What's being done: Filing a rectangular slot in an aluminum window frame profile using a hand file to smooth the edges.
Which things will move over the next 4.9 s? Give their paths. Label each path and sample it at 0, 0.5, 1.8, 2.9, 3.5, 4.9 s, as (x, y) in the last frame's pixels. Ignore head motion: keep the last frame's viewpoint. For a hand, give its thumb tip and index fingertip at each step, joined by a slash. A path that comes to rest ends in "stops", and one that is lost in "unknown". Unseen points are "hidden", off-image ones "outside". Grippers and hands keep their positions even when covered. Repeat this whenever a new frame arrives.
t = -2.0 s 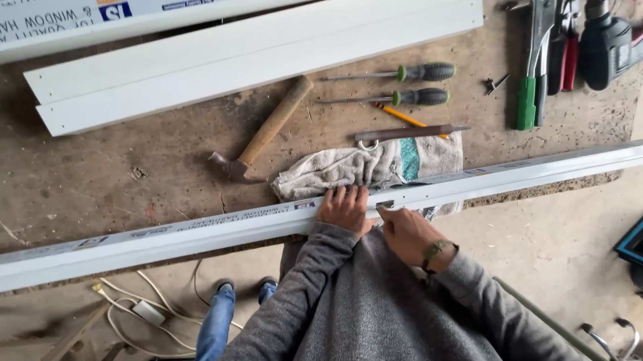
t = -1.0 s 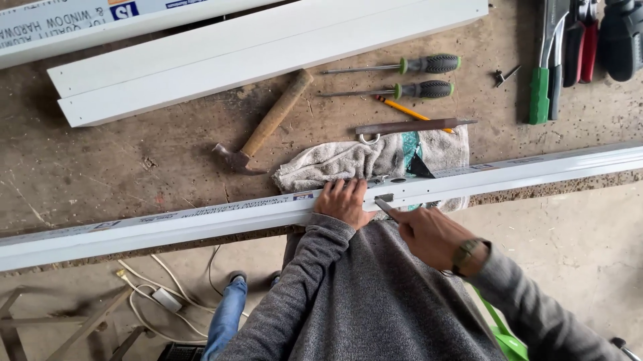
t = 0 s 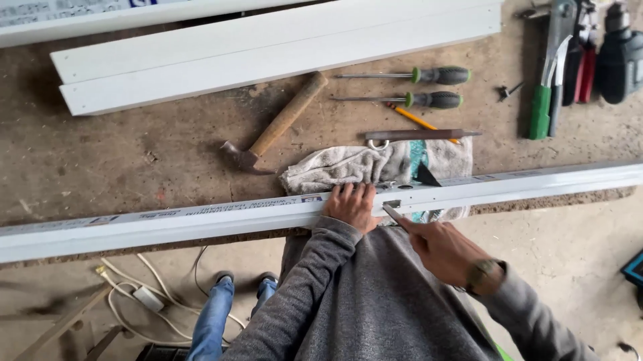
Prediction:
flat metal hand file: (396, 216) (395, 215) (391, 210) (395, 205) (420, 218) (477, 226)
right hand: (411, 230)/(398, 216) (414, 236)/(399, 221) (403, 224)/(392, 211) (404, 214)/(396, 212) (439, 234)/(420, 218) (483, 258)/(479, 225)

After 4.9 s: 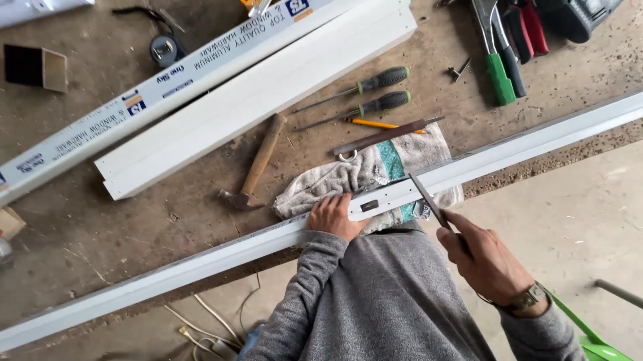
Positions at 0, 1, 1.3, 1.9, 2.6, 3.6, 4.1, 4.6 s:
flat metal hand file: (432, 205) hidden hidden (389, 223) (373, 209) (384, 215) (375, 211) (371, 213)
long white aluminum profile with rectangular slot: (339, 215) (222, 214) (333, 220) (343, 211) stops
left hand: (373, 218)/(351, 194) (357, 129)/(331, 113) (350, 180)/(334, 161) (372, 212)/(357, 189) (369, 216)/(357, 193) stops

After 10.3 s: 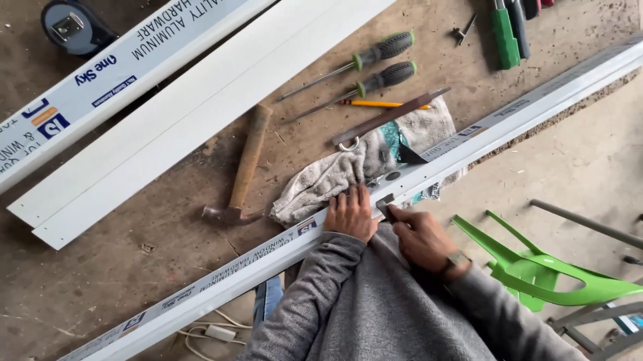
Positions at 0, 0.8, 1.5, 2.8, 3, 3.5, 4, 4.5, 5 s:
flat metal hand file: (387, 213) (387, 213) (388, 213) (390, 215) (391, 216) (392, 216) (392, 213) (389, 214) (467, 205)
right hand: (391, 229)/(383, 214) (392, 228)/(385, 212) (397, 229)/(388, 214) (400, 234)/(389, 215) (400, 231)/(386, 215) (399, 231)/(388, 214) (398, 230)/(387, 209) (395, 228)/(382, 210) (480, 239)/(462, 200)

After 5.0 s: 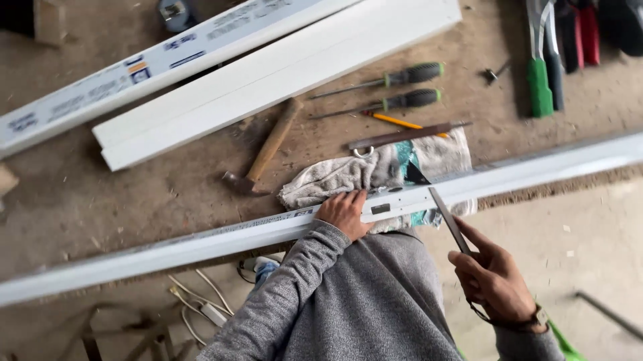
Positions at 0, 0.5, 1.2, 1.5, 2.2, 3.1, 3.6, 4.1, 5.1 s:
flat metal hand file: (450, 223) (422, 221) (389, 220) (382, 218) (375, 213) stops
left hand: (382, 224)/(366, 189) (384, 221)/(365, 190) (381, 220)/(366, 194) (383, 218)/(370, 193) (379, 217)/(364, 188) (373, 213)/(368, 188) (380, 217)/(365, 193) (375, 216)/(364, 187) (380, 218)/(365, 187)
right hand: (452, 256)/(448, 219) (443, 241)/(426, 221) (399, 230)/(390, 213) (391, 229)/(385, 215) (380, 229)/(379, 220) (393, 232)/(383, 215) (375, 230)/(376, 216) (371, 221)/(369, 215) (378, 224)/(373, 215)

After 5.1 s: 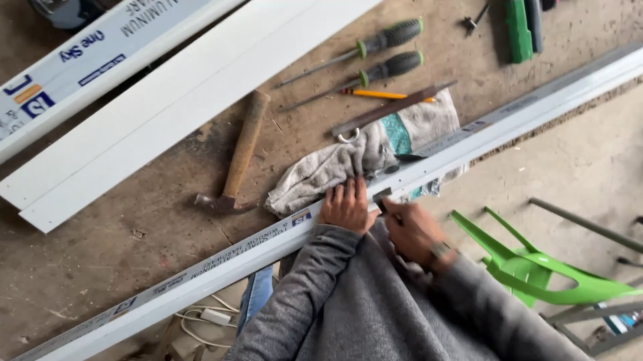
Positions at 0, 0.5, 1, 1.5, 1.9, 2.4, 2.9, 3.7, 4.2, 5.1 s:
flat metal hand file: (383, 206) (397, 210) (406, 216) (384, 203) (384, 212) (382, 206) (410, 212) (382, 205) (377, 203) (405, 209)
right hand: (387, 223)/(377, 211) (416, 232)/(401, 215) (426, 237)/(407, 226) (395, 222)/(378, 211) (403, 230)/(384, 215) (397, 227)/(379, 212) (432, 224)/(409, 210) (387, 224)/(376, 216) (384, 222)/(371, 209) (424, 216)/(408, 208)

